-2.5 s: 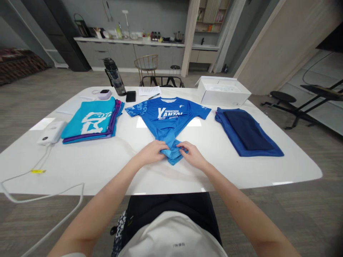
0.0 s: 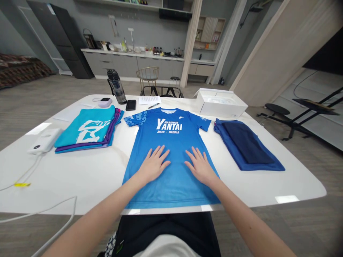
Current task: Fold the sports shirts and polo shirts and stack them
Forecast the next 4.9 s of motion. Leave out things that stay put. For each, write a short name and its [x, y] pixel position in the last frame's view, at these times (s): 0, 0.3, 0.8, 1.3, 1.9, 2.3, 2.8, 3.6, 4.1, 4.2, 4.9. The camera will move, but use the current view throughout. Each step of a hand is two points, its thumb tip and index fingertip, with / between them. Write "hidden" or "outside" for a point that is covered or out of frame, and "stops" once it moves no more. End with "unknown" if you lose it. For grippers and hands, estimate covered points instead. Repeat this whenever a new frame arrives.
blue marathon sports T-shirt: [169, 148] [170, 147] [171, 145] [172, 146] [173, 146] [173, 144] [167, 138] [162, 141] [162, 142] [162, 142] [164, 145]
left hand: [168, 162]/[170, 151] [164, 133]/[162, 127] [162, 133]/[159, 127] [174, 117]/[173, 114] [179, 110]/[180, 108] [179, 109]/[179, 109] [169, 101]/[168, 104] [165, 111]/[165, 112] [155, 120]/[155, 119] [155, 120]/[154, 119] [167, 129]/[166, 123]
right hand: [186, 162]/[186, 151] [180, 135]/[182, 129] [185, 134]/[186, 129] [203, 120]/[203, 120] [206, 119]/[209, 120] [205, 114]/[206, 118] [173, 97]/[171, 100] [176, 106]/[176, 106] [176, 106]/[177, 105] [173, 109]/[174, 108] [173, 127]/[173, 122]

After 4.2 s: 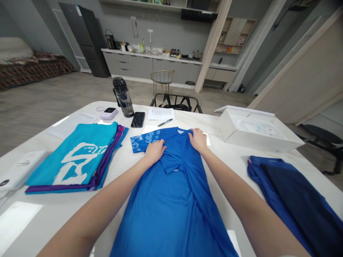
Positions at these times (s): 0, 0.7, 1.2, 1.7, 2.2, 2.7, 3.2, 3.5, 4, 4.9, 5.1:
blue marathon sports T-shirt: [171, 181] [174, 190] [176, 192] [176, 205] [178, 216] [173, 253] outside [168, 244] [171, 219] [175, 184] [176, 182]
left hand: [165, 147]/[164, 144] [180, 167]/[180, 155] [180, 167]/[179, 155] [202, 218]/[203, 214] outside/[216, 249] outside outside outside [180, 223]/[185, 215] [178, 139]/[175, 138] [180, 137]/[178, 136]
right hand: [190, 133]/[191, 130] [189, 164]/[189, 154] [192, 199]/[192, 182] [218, 242]/[213, 226] outside outside outside outside [217, 241]/[211, 234] [193, 131]/[194, 128] [192, 130]/[192, 130]

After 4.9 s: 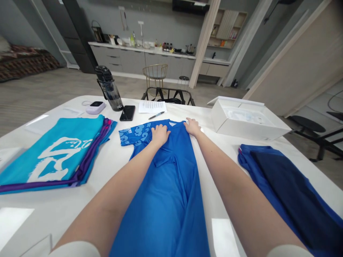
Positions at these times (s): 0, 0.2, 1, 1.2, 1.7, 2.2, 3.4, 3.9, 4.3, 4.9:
blue marathon sports T-shirt: [167, 176] [169, 174] [166, 173] [165, 175] [163, 174] [162, 174] [172, 171] [173, 173] [175, 177] [170, 185]
left hand: [169, 131]/[167, 130] [171, 128]/[169, 128] [168, 130]/[169, 124] [167, 130]/[166, 123] [156, 129]/[154, 124] [128, 130]/[126, 129] [186, 136]/[187, 136] [186, 147]/[186, 138] [184, 147]/[185, 142] [155, 180]/[154, 167]
right hand: [184, 123]/[186, 119] [183, 122]/[184, 122] [187, 120]/[187, 119] [176, 128]/[179, 124] [185, 128]/[185, 122] [163, 124]/[163, 120] [192, 124]/[189, 125] [188, 144]/[187, 138] [182, 169]/[182, 158] [183, 168]/[183, 158]

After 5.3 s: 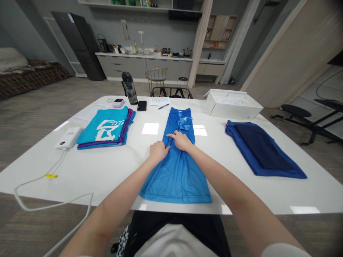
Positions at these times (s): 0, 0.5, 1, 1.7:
left hand: [169, 146]/[164, 146] [170, 165]/[168, 164] [172, 181]/[168, 183] [185, 187]/[178, 188]
right hand: [175, 139]/[167, 136] [175, 149]/[172, 148] [180, 156]/[177, 156] [181, 153]/[185, 155]

